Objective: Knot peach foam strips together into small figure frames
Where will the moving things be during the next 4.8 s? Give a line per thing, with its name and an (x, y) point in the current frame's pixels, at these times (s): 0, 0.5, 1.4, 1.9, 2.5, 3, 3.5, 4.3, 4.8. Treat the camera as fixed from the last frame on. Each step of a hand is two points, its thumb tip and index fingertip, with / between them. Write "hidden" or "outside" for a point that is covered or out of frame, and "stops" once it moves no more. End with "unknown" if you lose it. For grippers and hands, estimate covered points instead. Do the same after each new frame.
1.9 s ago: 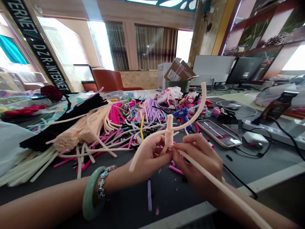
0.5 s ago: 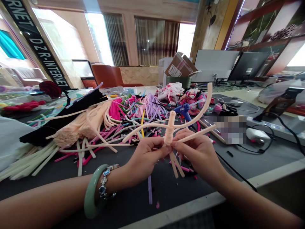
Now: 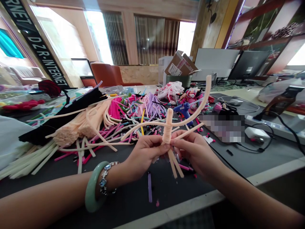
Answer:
peach fuzzy-strip figure frame: (167, 137) (164, 132) (168, 127) (166, 134) (161, 154) (164, 149) (169, 153) (172, 161) (170, 146)
left hand: (173, 146)/(176, 146) (169, 140)/(170, 144) (175, 143)/(175, 137) (150, 117)/(161, 120) (162, 155)/(165, 160) (174, 149)/(167, 158) (174, 156)/(171, 165) (175, 165)/(171, 175) (175, 148)/(177, 144)
right hand: (171, 140)/(171, 140) (170, 140)/(181, 152) (180, 140)/(176, 127) (179, 142)/(174, 132) (177, 153)/(170, 148) (182, 146)/(175, 140) (190, 144)/(183, 123) (183, 148)/(179, 152) (185, 146)/(180, 147)

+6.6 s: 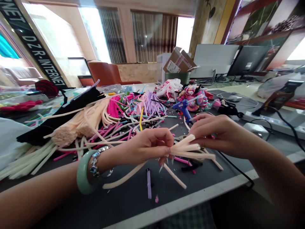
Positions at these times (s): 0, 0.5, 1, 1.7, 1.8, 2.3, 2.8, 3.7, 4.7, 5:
peach fuzzy-strip figure frame: (169, 151) (169, 142) (166, 137) (169, 146) (168, 146) (168, 146) (167, 145) (169, 144) stops
left hand: (172, 151)/(171, 151) (172, 142)/(168, 144) (171, 137)/(166, 138) (175, 144)/(171, 143) (175, 144)/(171, 145) (173, 142)/(170, 142) (170, 141)/(167, 139) (174, 144)/(169, 142) (173, 145)/(172, 142) (174, 144)/(174, 142)
right hand: (194, 144)/(189, 146) (195, 142)/(192, 146) (196, 150)/(185, 155) (181, 157)/(171, 160) (180, 155)/(172, 157) (172, 144)/(191, 102) (179, 140)/(178, 129) (173, 142)/(173, 142) (174, 142)/(174, 145) (175, 142)/(174, 147)

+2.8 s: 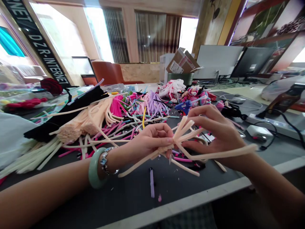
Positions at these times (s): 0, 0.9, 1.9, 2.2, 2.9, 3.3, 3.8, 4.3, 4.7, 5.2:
peach fuzzy-strip figure frame: (172, 144) (173, 144) (175, 145) (174, 145) (173, 139) (167, 135) (169, 135) (166, 138) stops
left hand: (174, 141)/(172, 139) (178, 144)/(173, 141) (178, 145)/(177, 142) (179, 143)/(179, 142) (179, 140)/(175, 134) (173, 137)/(171, 135) (170, 139)/(169, 135) (170, 141)/(169, 133) stops
right hand: (184, 140)/(183, 129) (177, 142)/(178, 142) (179, 142)/(179, 145) (179, 142)/(178, 146) (180, 138)/(181, 141) (186, 133)/(183, 131) (186, 139)/(180, 135) (180, 140)/(175, 141) stops

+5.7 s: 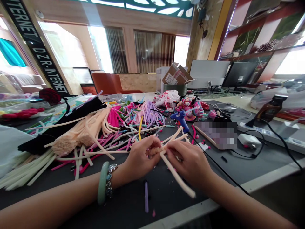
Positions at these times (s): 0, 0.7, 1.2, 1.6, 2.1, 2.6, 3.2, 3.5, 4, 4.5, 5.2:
peach fuzzy-strip figure frame: (160, 150) (163, 150) (164, 154) (166, 157) (166, 156) (166, 154) (165, 154) (165, 154) (165, 155) (164, 155) (163, 157)
left hand: (163, 152)/(160, 147) (162, 151)/(162, 153) (162, 154)/(166, 155) (163, 156)/(166, 159) (162, 156)/(168, 157) (160, 158)/(168, 158) (161, 158)/(166, 158) (160, 158)/(166, 159) (161, 158)/(166, 159) (160, 159)/(167, 159) (162, 159)/(164, 157)
right hand: (169, 151)/(167, 153) (166, 150)/(165, 154) (167, 153)/(167, 155) (169, 156)/(168, 160) (171, 154)/(166, 157) (170, 153)/(166, 157) (167, 154)/(165, 157) (167, 155)/(166, 159) (168, 156)/(166, 159) (167, 155)/(164, 158) (166, 158)/(168, 162)

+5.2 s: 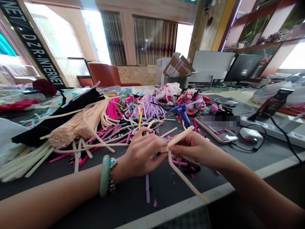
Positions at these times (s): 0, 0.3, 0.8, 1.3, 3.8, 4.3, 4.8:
peach fuzzy-strip figure frame: (166, 149) (165, 150) (166, 150) (171, 145) (173, 184) stops
left hand: (165, 151)/(166, 149) (168, 159)/(166, 148) (169, 159)/(167, 147) (166, 147)/(168, 146) (161, 178)/(167, 184) unknown
right hand: (169, 150)/(170, 154) (169, 150)/(170, 155) (168, 150)/(170, 156) (174, 149)/(177, 157) (179, 183)/(181, 188) (179, 187)/(180, 191) (177, 186)/(179, 191)

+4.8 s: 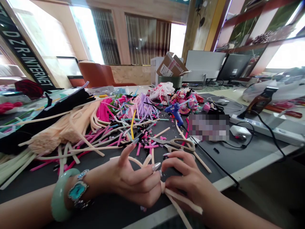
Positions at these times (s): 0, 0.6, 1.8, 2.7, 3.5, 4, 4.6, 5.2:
peach fuzzy-strip figure frame: (162, 186) (160, 187) (171, 113) (172, 128) (169, 121) (173, 130) (171, 131) (168, 132)
left hand: (148, 178)/(154, 184) (148, 176)/(152, 183) (178, 112)/(169, 116) (181, 126)/(180, 127) (176, 111)/(173, 113) (181, 125)/(175, 126) (180, 128)/(171, 127) (177, 124)/(176, 125)
right hand: (167, 189)/(168, 194) (167, 187)/(173, 193) (200, 103)/(186, 110) (185, 133)/(180, 136) (199, 117)/(200, 114) (183, 127)/(182, 127) (175, 130)/(175, 131) (173, 130)/(172, 129)

